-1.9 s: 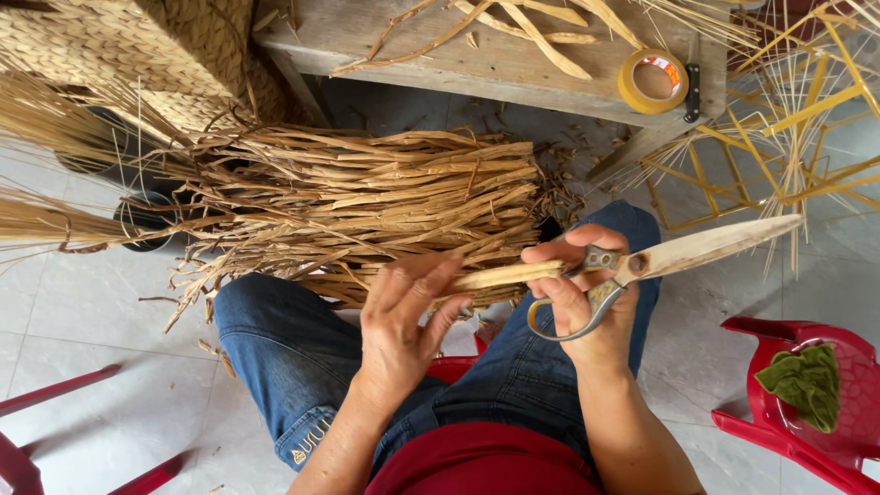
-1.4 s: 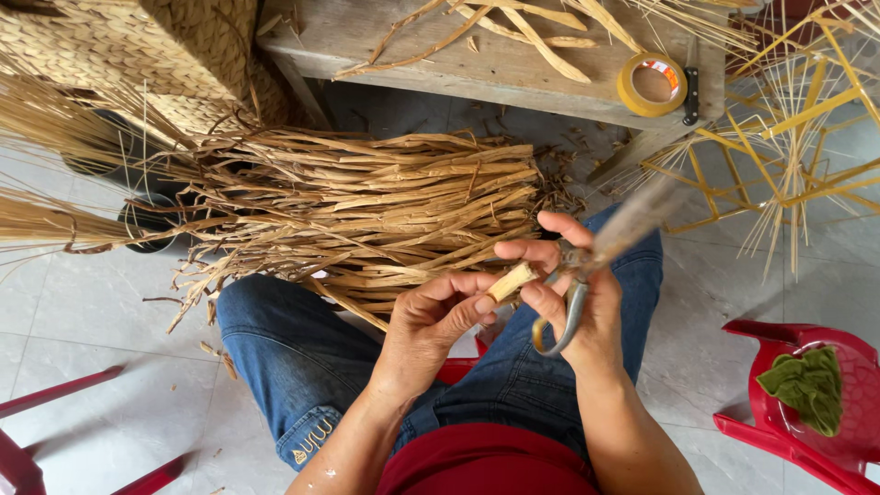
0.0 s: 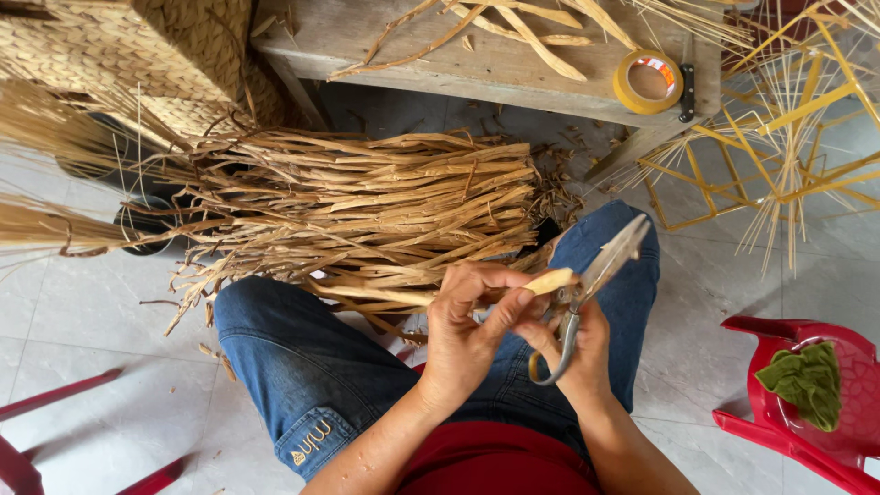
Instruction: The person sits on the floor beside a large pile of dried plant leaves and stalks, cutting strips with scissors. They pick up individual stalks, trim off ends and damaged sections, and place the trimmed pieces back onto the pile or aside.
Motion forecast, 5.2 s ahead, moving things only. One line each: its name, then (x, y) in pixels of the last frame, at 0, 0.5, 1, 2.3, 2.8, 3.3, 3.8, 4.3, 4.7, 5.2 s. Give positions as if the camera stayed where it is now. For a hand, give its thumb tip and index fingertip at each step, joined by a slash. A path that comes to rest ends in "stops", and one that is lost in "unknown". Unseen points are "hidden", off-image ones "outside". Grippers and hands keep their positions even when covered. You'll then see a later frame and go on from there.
large metal scissors: (579, 294) (739, 311) (745, 305) (588, 317) (521, 242) (536, 243) (550, 244) (592, 269) (668, 277) (613, 283)
dried plant stalk: (433, 298) (571, 284) (525, 294) (506, 334) (474, 246) hidden hidden hidden hidden hidden
dried plant stalk: hidden hidden hidden hidden hidden hidden (376, 333) (414, 264) (495, 334) (485, 366)
left hand: (529, 297)/(526, 281) (487, 299)/(508, 284) (300, 239)/(317, 218) (455, 259)/(476, 251) (279, 265)/(291, 239) (430, 351)/(431, 335) (433, 346)/(424, 349) (395, 295)/(398, 288) (474, 347)/(475, 346) (505, 333)/(519, 326)
right hand: (524, 318)/(536, 285) (666, 297)/(693, 279) (705, 288)/(721, 276) (570, 334)/(579, 298) (533, 237)/(526, 211) unknown

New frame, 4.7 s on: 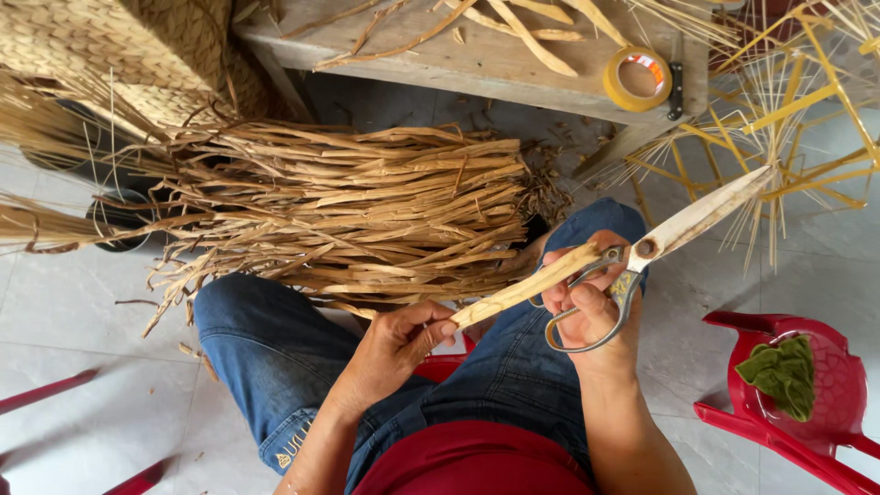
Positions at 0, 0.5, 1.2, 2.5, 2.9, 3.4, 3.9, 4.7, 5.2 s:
large metal scissors: (645, 250) (592, 257) (520, 286) (663, 281) (772, 312) (539, 309) (515, 302) (522, 313) (609, 296)
dried plant stalk: (474, 313) (464, 344) (437, 341) (497, 329) (565, 314) (470, 411) (463, 362) (468, 371) (483, 345)
left hand: (454, 328)/(455, 327) (485, 310)/(499, 304) (476, 282)/(476, 276) (546, 341)/(551, 337) (408, 282)/(441, 284) (487, 313)/(496, 281) (478, 290)/(475, 277) (496, 292)/(492, 290) (536, 346)/(529, 328)
right hand: (579, 294)/(591, 243) (531, 288)/(536, 242) (490, 339)/(511, 257) (587, 299)/(603, 268) (709, 298)/(747, 272) (512, 338)/(523, 286) (487, 352)/(521, 282) (492, 347)/(520, 293) (557, 320)/(572, 284)

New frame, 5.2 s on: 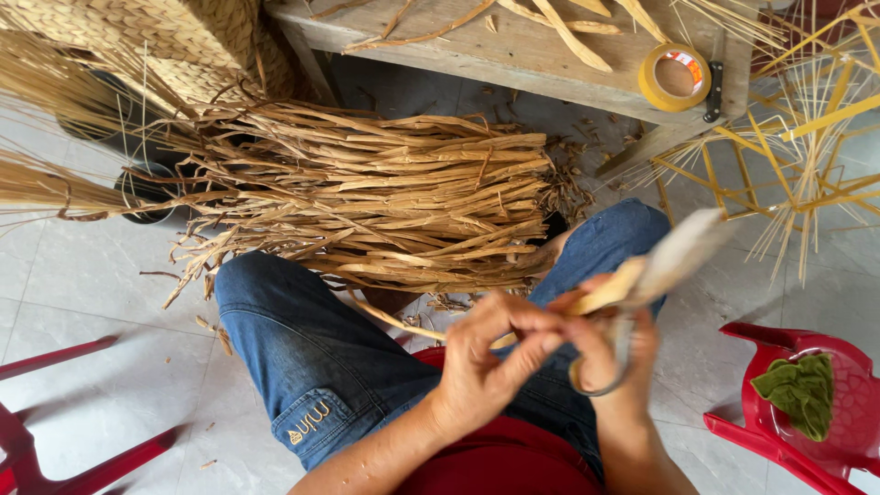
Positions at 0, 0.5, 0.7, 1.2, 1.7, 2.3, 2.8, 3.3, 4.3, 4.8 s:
large metal scissors: (633, 300) (813, 351) (794, 336) (774, 298) (615, 306) (599, 310) (573, 213) (592, 22) (571, 251) (561, 273)
dried plant stalk: (502, 340) (588, 305) (560, 300) (513, 348) (509, 374) (509, 356) (441, 235) (543, 19) hidden hidden
dried plant stalk: hidden hidden hidden hidden hidden hidden hidden hidden (462, 224) (482, 335)
left hand: (556, 345)/(550, 327) (395, 265)/(419, 257) (345, 263)/(367, 244) (367, 265)/(408, 253) (475, 303)/(489, 305) (443, 259)/(470, 271) (243, 243)/(272, 208) (376, 281)/(373, 273) (419, 273)/(401, 262) (462, 307)/(453, 287)
right hand: (577, 320)/(595, 285) (858, 335)/(843, 331) (787, 312)/(802, 302) (729, 290)/(752, 279) (599, 354)/(615, 288) (599, 332)/(600, 289) (580, 215)/(592, 179) (552, 19)/outside (543, 278)/(549, 246) (522, 300)/(533, 265)

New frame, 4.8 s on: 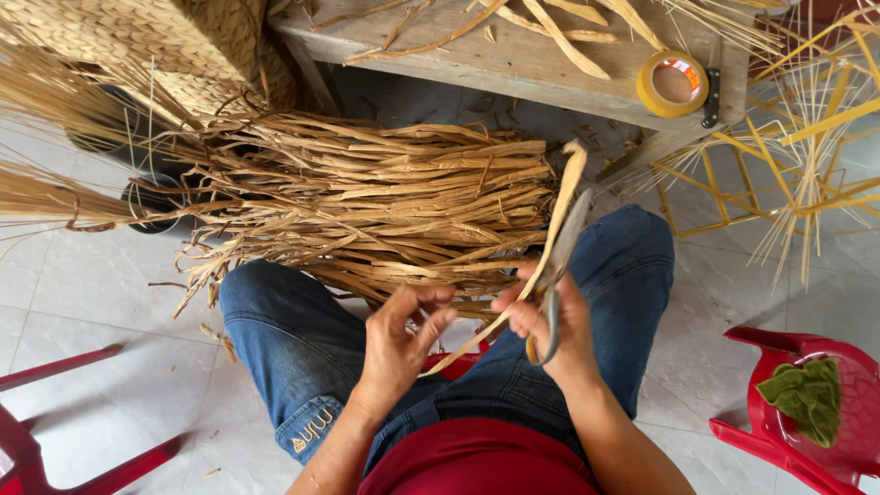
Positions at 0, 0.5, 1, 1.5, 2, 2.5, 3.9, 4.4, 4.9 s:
large metal scissors: (550, 279) (498, 338) (526, 307) (539, 310) (596, 309) (791, 367) (588, 326) (544, 213) (530, 62)
dried plant stalk: (474, 340) (461, 371) (483, 374) (490, 376) (489, 357) (602, 333) (513, 343) (431, 244) (498, 36)
left hand: (455, 313)/(445, 294) (492, 283)/(498, 259) (480, 289)/(482, 273) (519, 309)/(515, 286) (555, 321)/(553, 296) (453, 301)/(498, 288) (430, 266)/(454, 272) (290, 257)/(312, 236) (382, 289)/(382, 282)
right hand: (513, 305)/(523, 272) (478, 361)/(484, 323) (499, 359)/(519, 289) (509, 354)/(526, 297) (551, 338)/(564, 302) (739, 350)/(764, 340) (576, 347)/(581, 311) (561, 218)/(561, 178) (490, 83)/(503, 46)

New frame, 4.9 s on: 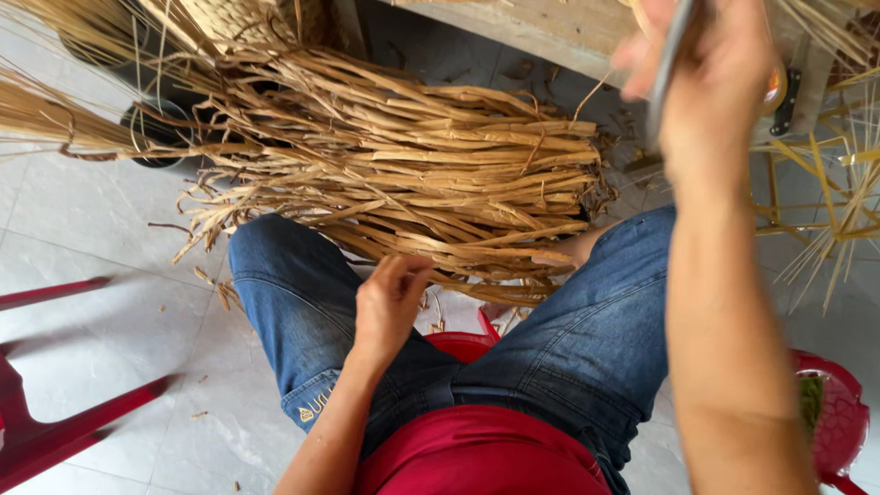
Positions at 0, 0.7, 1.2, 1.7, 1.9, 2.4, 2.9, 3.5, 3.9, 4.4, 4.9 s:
large metal scissors: (671, 55) (628, 235) (646, 237) (670, 240) (657, 240) (635, 238) (699, 259) (671, 271) (666, 277) (603, 310) (590, 333)
large bundle of dried stalks: (440, 254) (449, 237) (442, 217) (445, 163) (452, 165) (460, 173) stops
small bunch of dried stalks: hidden hidden hidden hidden hidden hidden (498, 265) (554, 298) (560, 317) (538, 288) (521, 287)
left hand: (425, 274)/(425, 267) (476, 267)/(486, 241) (452, 227)/(472, 190) (459, 208)/(453, 118) (465, 222)/(463, 136) (431, 273)/(438, 247) (491, 281)/(489, 262) (539, 319)/(545, 327) (541, 313)/(548, 306) (562, 271)/(569, 266) (541, 262)/(544, 240)
right hand: (613, 72)/(642, 29) (604, 236)/(617, 215) (623, 232)/(637, 213) (647, 230)/(659, 214) (632, 235)/(643, 217) (607, 239)/(618, 221) (665, 261)/(681, 241) (627, 292)/(632, 264) (597, 292)/(624, 263) (556, 319)/(580, 302) (549, 352)/(577, 299)

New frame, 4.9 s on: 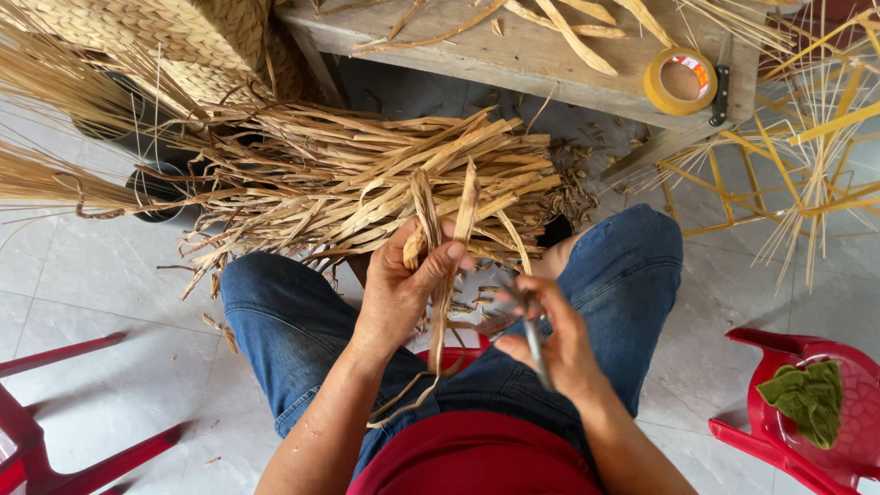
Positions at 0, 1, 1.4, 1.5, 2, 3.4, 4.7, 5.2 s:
large metal scissors: (531, 319) (647, 295) (608, 259) (599, 265) (609, 254) (567, 301) (599, 246) (568, 271)
small bunch of dried stalks: (443, 275) (515, 315) (515, 323) (514, 326) (502, 327) (494, 315) (489, 327) (470, 306)
left hand: (457, 250)/(460, 231) (525, 318)/(536, 283) (527, 331)/(531, 266) (529, 328)/(529, 266) (516, 325)/(523, 318) (515, 298)/(517, 297) (516, 313)/(525, 309) (501, 287)/(497, 286)
right hand: (496, 342)/(514, 287) (578, 308)/(607, 275) (545, 295)/(569, 253) (536, 298)/(562, 255) (545, 294)/(563, 251) (513, 326)/(537, 289) (540, 290)/(551, 242) (534, 312)/(539, 248)

